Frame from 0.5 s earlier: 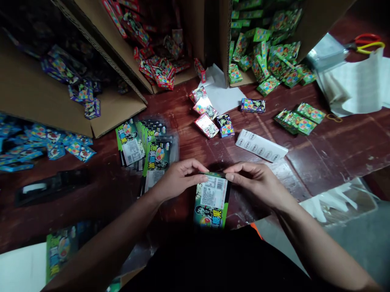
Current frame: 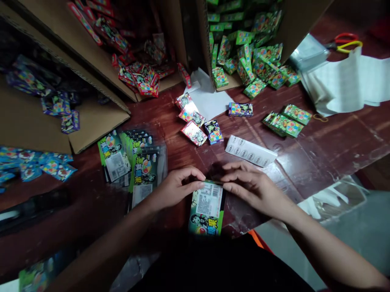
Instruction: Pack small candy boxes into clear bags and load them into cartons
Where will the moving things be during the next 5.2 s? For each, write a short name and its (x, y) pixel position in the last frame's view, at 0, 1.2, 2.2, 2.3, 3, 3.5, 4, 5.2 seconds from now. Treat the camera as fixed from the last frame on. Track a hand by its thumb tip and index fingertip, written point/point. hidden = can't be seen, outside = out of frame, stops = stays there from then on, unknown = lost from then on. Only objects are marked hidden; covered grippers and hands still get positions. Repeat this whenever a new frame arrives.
clear bag with green printed card: (207, 208) (212, 215) (170, 196) (176, 199) (189, 263) (181, 273) (183, 276) outside
left hand: (204, 183)/(205, 181) (209, 182)/(212, 180) (142, 199)/(126, 183) (146, 214)/(127, 194) (176, 233)/(176, 224) (172, 229)/(174, 226) (179, 244)/(175, 230) outside
right hand: (230, 182)/(224, 176) (232, 181)/(227, 158) (221, 206)/(243, 168) (220, 201)/(243, 167) (199, 227)/(209, 191) (193, 233)/(203, 189) (203, 236)/(203, 198) (9, 288)/(12, 284)

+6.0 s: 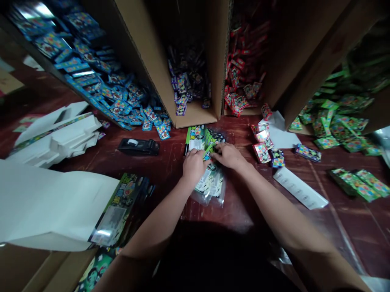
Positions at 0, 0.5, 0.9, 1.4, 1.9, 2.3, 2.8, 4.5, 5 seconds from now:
clear bag with green printed card: (208, 162) (203, 180) (216, 196) (221, 202) (224, 188) (214, 174) (178, 160) (179, 149) (192, 170)
blue candy box: (163, 132) (163, 132) (163, 132) (163, 132) (163, 132) (163, 132) (162, 136) (235, 186) (235, 186)
left hand: (211, 162)/(207, 154) (207, 171)/(205, 170) (224, 202)/(225, 192) (225, 200)/(227, 196) (218, 176)/(214, 164) (199, 159)/(197, 153) (167, 139)/(160, 123) (188, 161)/(162, 137) (186, 163)/(185, 154)
right hand: (212, 155)/(215, 150) (216, 167)/(222, 166) (230, 177)/(226, 183) (232, 191)/(234, 192) (221, 173)/(225, 166) (212, 156)/(218, 153) (175, 121)/(175, 113) (172, 144)/(175, 139) (196, 159)/(198, 159)

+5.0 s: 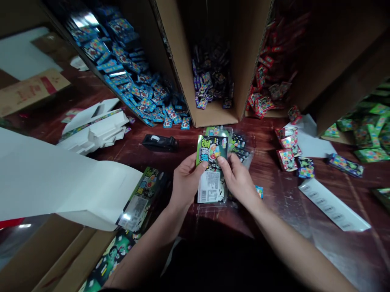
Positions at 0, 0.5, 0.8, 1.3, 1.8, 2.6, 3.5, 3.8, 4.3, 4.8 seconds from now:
clear bag with green printed card: (211, 168) (188, 189) (193, 177) (201, 180) stops
purple candy box: hidden (238, 191) (238, 191) (265, 187) (270, 192) (261, 204) (256, 196) stops
blue candy box: (259, 192) (259, 192) (259, 192) (302, 202) (296, 206) (277, 197) stops
red candy box: (287, 160) (287, 160) (287, 160) (287, 160) (287, 160) (287, 160) (296, 181) (299, 190) (298, 209) (293, 206)
purple candy box: (346, 165) (346, 165) (346, 165) (346, 165) (346, 165) (346, 165) (350, 187) (338, 227) outside (389, 228)
left hand: (210, 161)/(208, 152) (186, 176)/(179, 169) (224, 193)/(219, 170) (263, 194)/(265, 178) (270, 203)/(279, 182) (267, 222)/(276, 182) unknown
right hand: (219, 158)/(219, 158) (219, 168)/(220, 151) (231, 164)/(225, 150) (283, 215)/(290, 194) (289, 223)/(299, 206) (288, 212)/(291, 191) (358, 194)/(366, 171) (349, 238)/(364, 223) outside outside

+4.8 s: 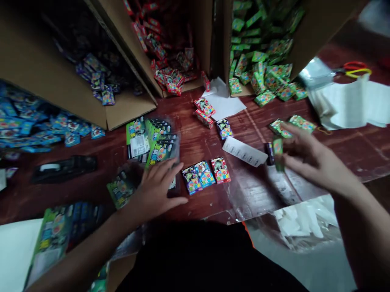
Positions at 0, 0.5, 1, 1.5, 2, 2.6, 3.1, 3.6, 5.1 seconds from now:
clear bag with green printed card: (125, 197) (127, 209) (142, 221) (147, 229) (148, 230) (139, 238) (142, 232) (145, 224) (163, 212)
purple candy box: (192, 180) (192, 180) (192, 180) (192, 180) (192, 180) (185, 192) (184, 212) (183, 207) hidden
blue candy box: (205, 174) (205, 174) (205, 174) (202, 182) (202, 182) (196, 193) (192, 212) (195, 205) (197, 195)
green candy box: (278, 154) (241, 184) (237, 181) (233, 178) stops
left hand: (181, 199)/(181, 168) (131, 225)/(149, 202) (160, 232)/(154, 204) (172, 235)/(163, 201) (173, 235)/(163, 201) (166, 237)/(154, 208) (176, 234)/(163, 202) (174, 233)/(165, 200) (192, 218)/(178, 188)
right hand: (274, 156)/(278, 130) (241, 196)/(240, 165) (211, 198)/(202, 165) (197, 205)/(186, 170) (204, 197)/(191, 177) (187, 208)/(170, 185) (184, 237)/(167, 203) (199, 226)/(185, 197) (199, 223)/(193, 192)

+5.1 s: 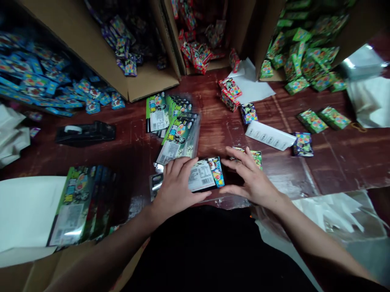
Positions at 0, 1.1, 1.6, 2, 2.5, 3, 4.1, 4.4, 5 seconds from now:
clear bag with green printed card: (185, 180) (190, 174) (192, 175) (189, 173) (194, 173) (204, 170) (224, 165) (221, 171) (218, 172)
red candy box: (238, 152) (232, 157) (227, 169) (226, 172) (226, 170) hidden hidden hidden hidden
green candy box: (256, 158) (243, 162) (241, 178) (241, 178) (239, 172) (248, 149) (238, 135) (229, 144) hidden
left hand: (210, 192)/(200, 161) (213, 185)/(207, 157) (215, 186)/(210, 158) (212, 187)/(209, 157) (217, 188)/(213, 158) (226, 181)/(217, 151) (225, 144)/(226, 143) (216, 147)/(218, 146) (211, 147)/(214, 145)
right hand: (220, 196)/(217, 165) (228, 178)/(226, 156) (233, 184)/(227, 166) (236, 185)/(227, 170) (248, 185)/(237, 158) (253, 168)/(247, 136) (243, 144)/(240, 127) (236, 150)/(234, 135) (236, 154)/(235, 149)

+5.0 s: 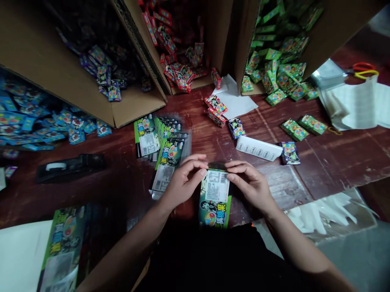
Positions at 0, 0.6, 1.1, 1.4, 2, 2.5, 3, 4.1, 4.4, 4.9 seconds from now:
clear bag with green printed card: (215, 197) (220, 197) (217, 196) (216, 193) (216, 193) (216, 193) (216, 193) (213, 199) (212, 199) (208, 199)
left hand: (205, 172)/(208, 169) (217, 169)/(215, 170) (213, 170)/(212, 167) (228, 163)/(228, 141) (244, 145)/(240, 143) (238, 145)/(235, 147) (244, 144)/(238, 135) (209, 175)/(210, 170) (209, 176)/(210, 171) (203, 177)/(200, 163)
right hand: (230, 176)/(228, 172) (230, 170)/(229, 171) (242, 168)/(239, 159) (263, 155)/(265, 146) (268, 150)/(266, 151) (284, 145)/(274, 149) (286, 136)/(298, 116) (218, 166)/(222, 140) (214, 172)/(225, 138) (217, 179)/(231, 144)

